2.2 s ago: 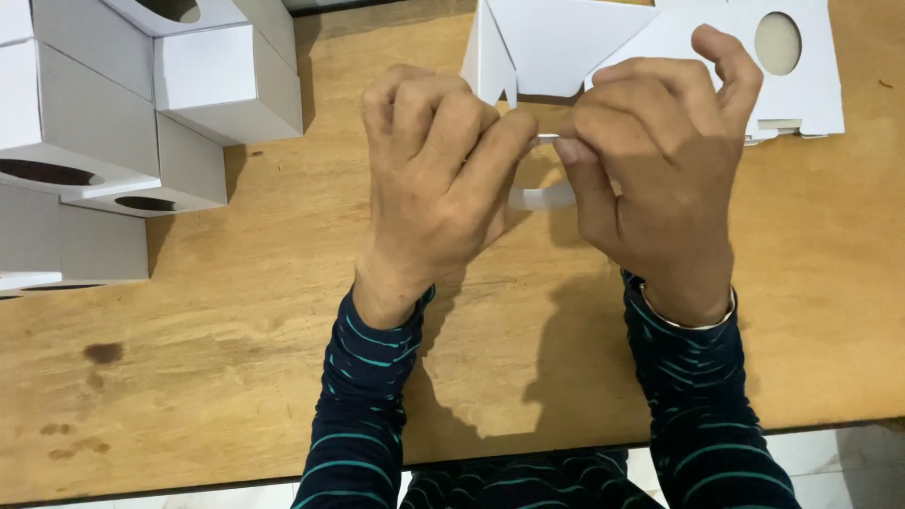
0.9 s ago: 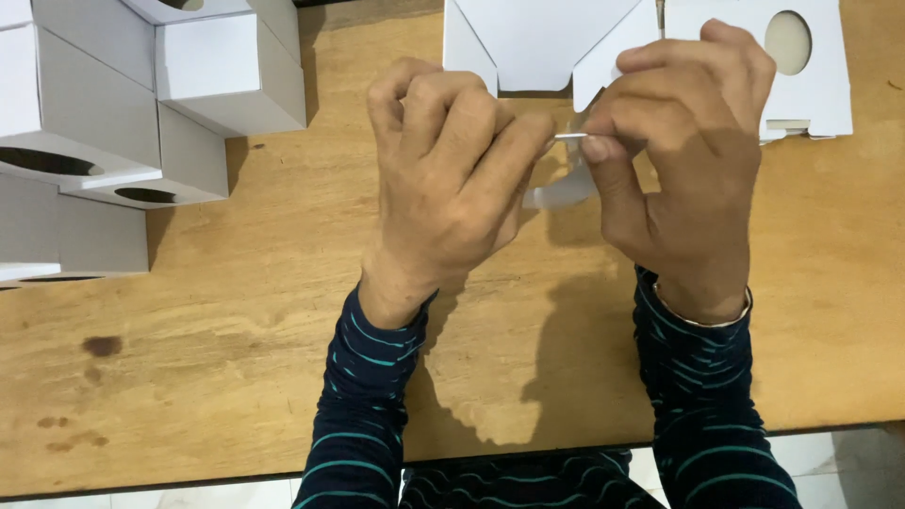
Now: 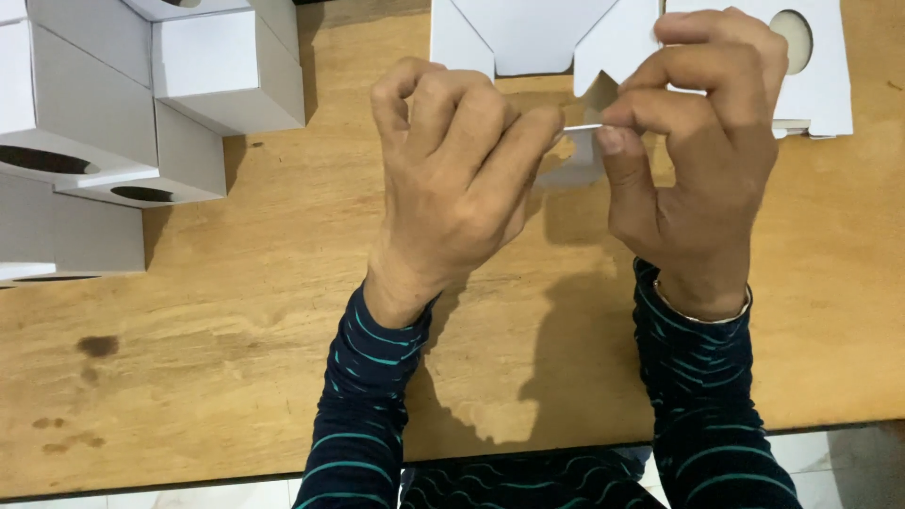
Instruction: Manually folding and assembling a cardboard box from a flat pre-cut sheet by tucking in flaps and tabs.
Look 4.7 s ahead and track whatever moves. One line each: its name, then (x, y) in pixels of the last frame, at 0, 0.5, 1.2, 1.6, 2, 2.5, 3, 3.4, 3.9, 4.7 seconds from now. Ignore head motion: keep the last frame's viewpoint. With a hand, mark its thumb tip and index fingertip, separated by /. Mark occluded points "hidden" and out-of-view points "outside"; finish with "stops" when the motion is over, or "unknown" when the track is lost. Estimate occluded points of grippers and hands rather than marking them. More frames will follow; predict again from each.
white cardboard box with oval window: (544, 78) (549, 83) (516, 70) (516, 73) (529, 82) (604, 89) (617, 80) (605, 85) (517, 80) (619, 79)
left hand: (506, 111)/(541, 127) (511, 100)/(543, 123) (526, 99)/(550, 110) (547, 106)/(572, 112) (560, 119)/(560, 129) (490, 106)/(478, 105) (550, 110)/(567, 116) (518, 127)/(489, 122) (574, 107)/(550, 131) (496, 107)/(497, 110)
right hand: (617, 121)/(617, 112) (618, 121)/(617, 120) (598, 111)/(601, 96) (596, 112)/(598, 123) (611, 120)/(609, 136) (723, 100)/(736, 100) (598, 107)/(609, 142) (700, 99)/(706, 96) (581, 103)/(594, 125) (725, 105)/(732, 105)

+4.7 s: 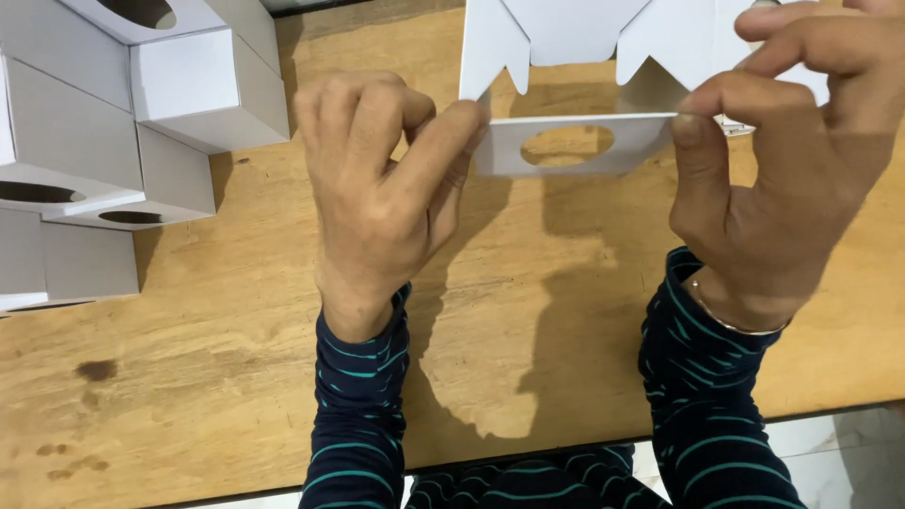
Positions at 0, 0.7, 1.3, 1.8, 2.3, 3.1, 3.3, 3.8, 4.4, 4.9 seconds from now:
white cardboard box with oval window: (587, 78) (547, 76) (577, 107) (552, 109) (578, 109) (587, 120) (599, 120) (591, 120) (617, 120) (625, 119)
left hand: (465, 112)/(468, 115) (486, 110)/(464, 95) (477, 137)/(542, 50) (451, 143)/(478, 159) (444, 143)/(513, 122) (491, 194)/(528, 167) (493, 209)/(524, 138) (486, 179)/(505, 122) (531, 207)/(533, 153) (515, 199)/(471, 103)
right hand: (693, 98)/(703, 97) (656, 132)/(726, 102) (647, 164)/(708, 4) (603, 169)/(662, 7) (637, 137)/outside (613, 143)/(769, 16) (612, 152)/(790, 2) (645, 144)/(757, 17) (714, 147)/(620, 39) (678, 152)/(723, 73)

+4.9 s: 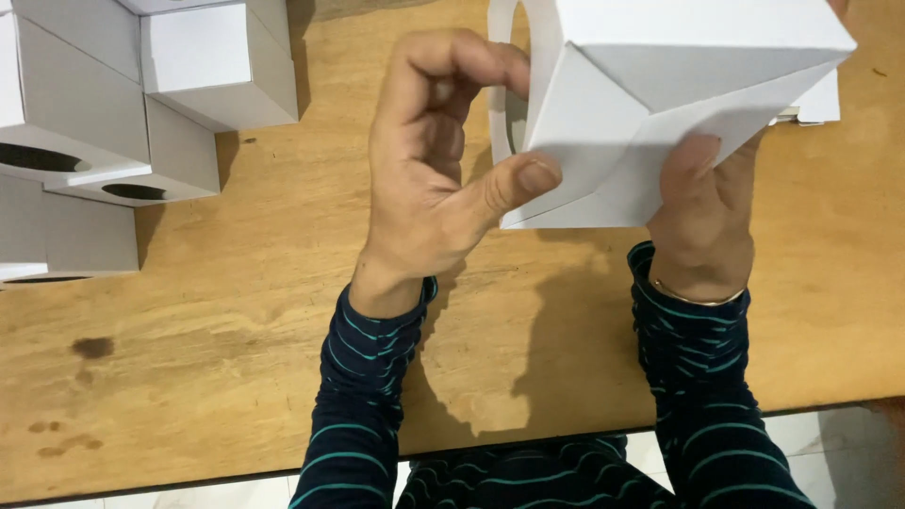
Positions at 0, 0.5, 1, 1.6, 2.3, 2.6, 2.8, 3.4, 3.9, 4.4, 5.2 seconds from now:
white cardboard box with oval window: (651, 99) (648, 86) (626, 100) (499, 109) (488, 118) (495, 116) (512, 111) (498, 99) (488, 114) stops
left hand: (547, 168)/(506, 71) (558, 197)/(563, 53) (583, 153)/outside (503, 151)/(444, 71) (442, 167)/(407, 131) (472, 176)/(469, 159) (482, 172)/(469, 149) (483, 170)/(486, 147) (493, 176)/(499, 161) (495, 173)/(498, 165) (486, 176)/(499, 182)
right hand: (695, 139)/(744, 61) (830, 139)/(741, 44) (606, 174)/(740, 81) (506, 157)/(535, 122) (479, 190)/(501, 153) (491, 186)/(506, 169) (507, 177)/(515, 174) (525, 155)/(520, 140) (516, 168)/(510, 160) (515, 171)/(512, 166) (512, 176)/(512, 179)

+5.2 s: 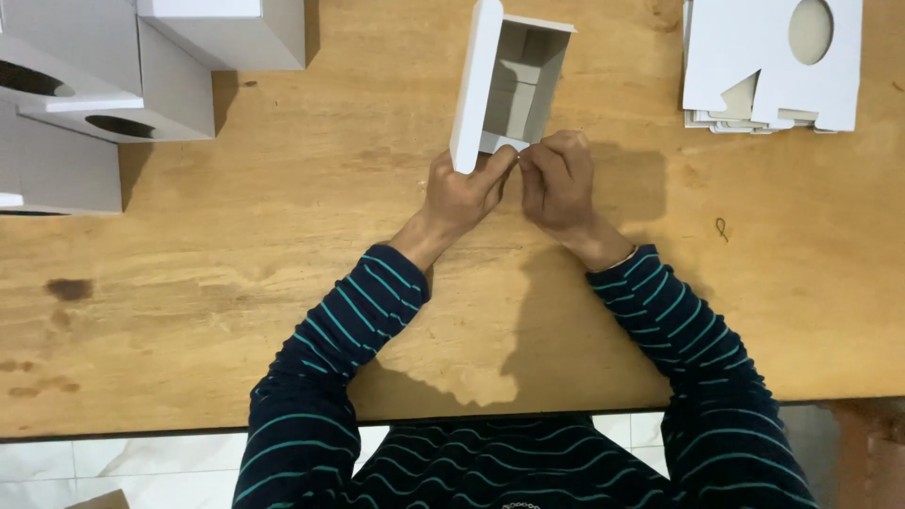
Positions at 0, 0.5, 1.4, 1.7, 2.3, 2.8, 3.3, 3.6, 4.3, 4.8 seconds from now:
white cardboard box with oval window: (512, 88) (511, 79) (531, 89) (534, 88) (534, 83) (558, 98) (561, 93) (555, 89) (551, 89) (542, 88)
left hand: (499, 152)/(512, 160) (495, 150)/(501, 154) (503, 153)/(503, 154) (508, 154)/(507, 148) (502, 145)/(499, 144) (510, 157)/(500, 173) (512, 157)/(500, 174) (510, 154)/(510, 160) (505, 152)/(508, 160) (507, 147)/(492, 175)
right hand: (526, 155)/(526, 158) (536, 146)/(535, 156) (536, 150)/(537, 160) (538, 149)/(539, 161) (554, 146)/(545, 159) (550, 152)/(536, 171) (556, 160)/(537, 172) (545, 152)/(537, 166) stops

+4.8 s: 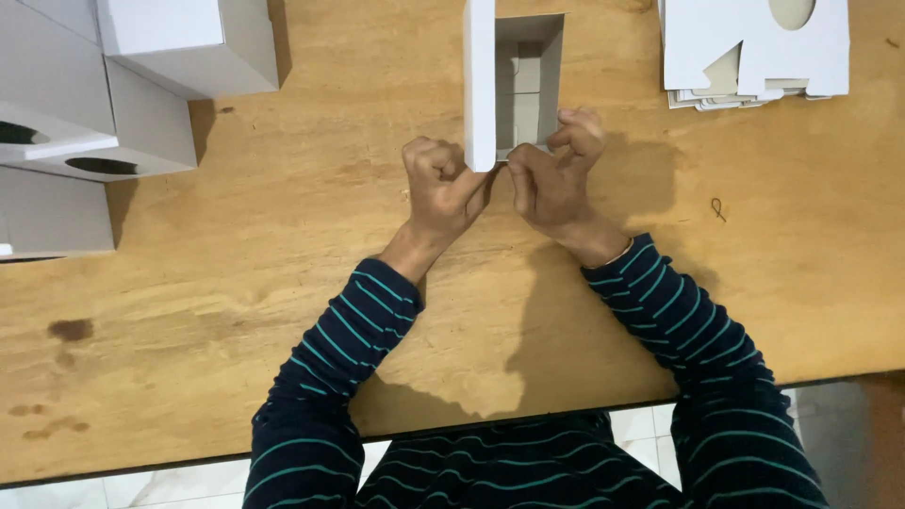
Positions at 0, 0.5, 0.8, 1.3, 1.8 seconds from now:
white cardboard box with oval window: (513, 85) (497, 79) stops
left hand: (484, 148)/(472, 178) (480, 147)/(478, 153) (476, 147)/(478, 144) (464, 141)/(470, 139) (443, 145)/(459, 148)
right hand: (525, 149)/(521, 166) (525, 147)/(524, 151) (529, 143)/(527, 154) (535, 139)/(533, 144) (537, 137)/(535, 148)

